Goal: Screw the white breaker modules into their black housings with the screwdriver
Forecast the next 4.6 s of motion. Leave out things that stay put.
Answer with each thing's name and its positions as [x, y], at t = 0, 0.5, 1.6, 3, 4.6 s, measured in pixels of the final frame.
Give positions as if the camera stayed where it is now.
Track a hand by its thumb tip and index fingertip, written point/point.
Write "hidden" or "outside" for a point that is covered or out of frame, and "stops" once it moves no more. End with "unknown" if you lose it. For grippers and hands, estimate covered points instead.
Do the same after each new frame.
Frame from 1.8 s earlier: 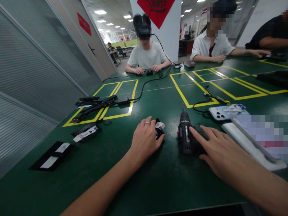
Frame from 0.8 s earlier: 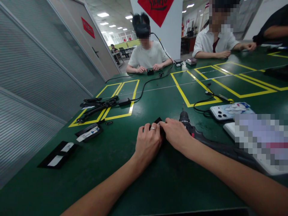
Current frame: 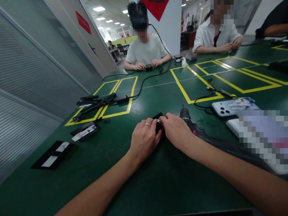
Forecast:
white breaker module with blue switch: [159, 122] [155, 126] [155, 126] [160, 111] [78, 140]
black breaker housing: [158, 121] [154, 125] [155, 125] [120, 114] [102, 142]
small black plastic clip: hidden [140, 116] [122, 118] hidden [125, 117]
left hand: [159, 129]/[157, 121] [144, 119]/[142, 111] [120, 115]/[122, 112] [120, 123]/[114, 116] [84, 145]/[68, 142]
right hand: [167, 124]/[162, 123] [168, 124]/[163, 123] [168, 124]/[163, 124] [166, 113]/[166, 112] [153, 132]/[150, 129]

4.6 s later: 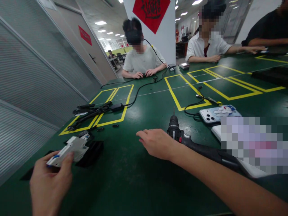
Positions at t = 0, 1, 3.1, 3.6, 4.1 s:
white breaker module with blue switch: [70, 151] [80, 149] hidden [92, 148] [89, 150]
left hand: [75, 155]/[60, 153] [88, 153]/[73, 150] unknown
right hand: [141, 140]/[139, 137] [142, 140]/[142, 141] [143, 141]/[144, 141] [142, 148]/[141, 147] [114, 131]/[114, 124]

